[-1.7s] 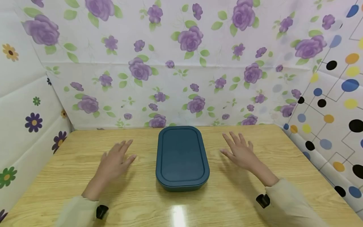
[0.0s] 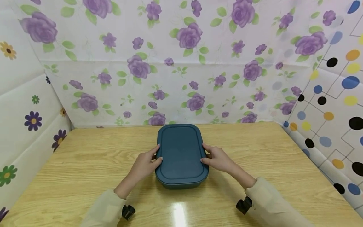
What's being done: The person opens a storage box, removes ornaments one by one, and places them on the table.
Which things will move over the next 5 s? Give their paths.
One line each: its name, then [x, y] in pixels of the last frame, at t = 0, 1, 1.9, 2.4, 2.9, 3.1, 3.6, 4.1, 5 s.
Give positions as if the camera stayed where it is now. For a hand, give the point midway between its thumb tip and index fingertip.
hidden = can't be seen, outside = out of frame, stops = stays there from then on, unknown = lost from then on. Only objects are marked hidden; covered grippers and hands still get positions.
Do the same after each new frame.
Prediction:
dark teal box lid: [181, 153] [182, 153] [181, 148] [158, 148] [128, 157] [119, 160] [110, 168] [110, 171] [114, 170]
left hand: [160, 150] [162, 149] [158, 144] [136, 143] [107, 152] [99, 155] [93, 161] [93, 164] [99, 160]
right hand: [198, 150] [199, 150] [199, 145] [179, 146] [152, 153] [143, 155] [131, 161] [131, 167] [131, 170]

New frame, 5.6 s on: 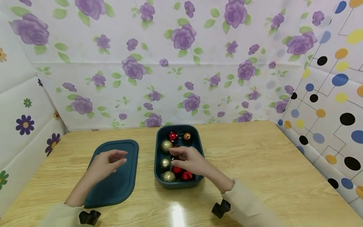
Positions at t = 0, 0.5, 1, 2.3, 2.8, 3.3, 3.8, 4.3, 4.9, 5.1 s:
large shiny pale gold ornament: [190, 162] [190, 162] [190, 162] [206, 133] [210, 133] [210, 133] [207, 135] [204, 135] stops
left hand: [127, 155] [154, 153] [160, 154] stops
right hand: [168, 155] [187, 154] [188, 158] [205, 132] [209, 130] [209, 129] [210, 128] [198, 132] [170, 162] [166, 169]

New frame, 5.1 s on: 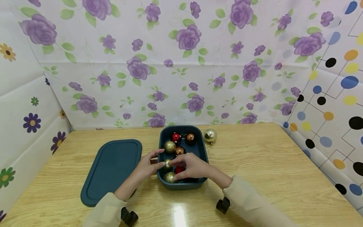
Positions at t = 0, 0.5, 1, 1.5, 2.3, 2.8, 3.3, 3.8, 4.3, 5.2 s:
gold glitter ornament: [171, 178] [170, 177] [170, 177] [174, 171] [208, 140] [223, 136] [223, 138] [222, 139] [220, 139] hidden
right hand: [169, 169] [167, 175] [167, 176] [172, 168] [207, 138] [222, 132] [223, 134] [220, 134] [219, 133] [199, 138]

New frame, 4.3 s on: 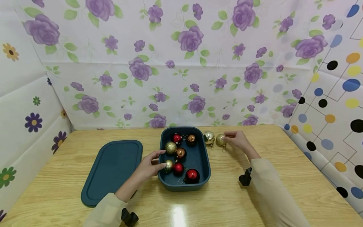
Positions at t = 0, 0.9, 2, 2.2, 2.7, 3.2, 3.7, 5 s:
large shiny copper ornament: [180, 154] [180, 154] [180, 153] [180, 153] [180, 153] [186, 147] [208, 139] [238, 145]
right hand: [220, 134] [200, 139] [177, 150] [177, 150] [176, 150] [185, 145] [206, 137] [236, 141]

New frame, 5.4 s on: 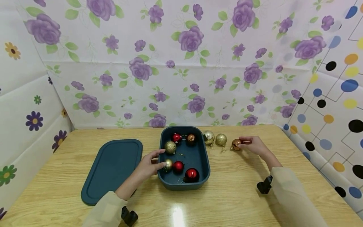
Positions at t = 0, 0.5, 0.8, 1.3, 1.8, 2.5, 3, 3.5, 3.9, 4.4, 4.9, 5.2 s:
large shiny red ornament: [192, 175] [192, 175] [192, 175] [192, 175] [192, 175] [192, 174] [192, 174] [197, 163] [214, 150] [239, 145] [252, 145] [252, 148]
right hand: [235, 140] [233, 135] [222, 137] [199, 152] [186, 167] [187, 173] [187, 173] [193, 162] [211, 149] [236, 142] [248, 141] [248, 143]

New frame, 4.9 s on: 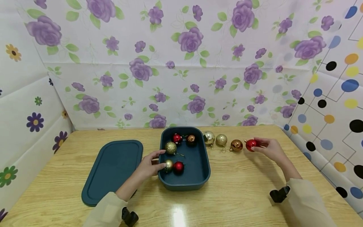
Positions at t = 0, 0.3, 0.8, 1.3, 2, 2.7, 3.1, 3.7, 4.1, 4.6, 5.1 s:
small matte red ornament: [179, 167] [179, 167] [179, 167] [179, 167] [179, 167] [179, 167] [179, 167] [178, 167] [178, 166] [181, 164] [204, 152]
right hand: [249, 142] [249, 143] [248, 144] [249, 142] [225, 137] [183, 151] [174, 161] [175, 165] [175, 165] [178, 162] [200, 151]

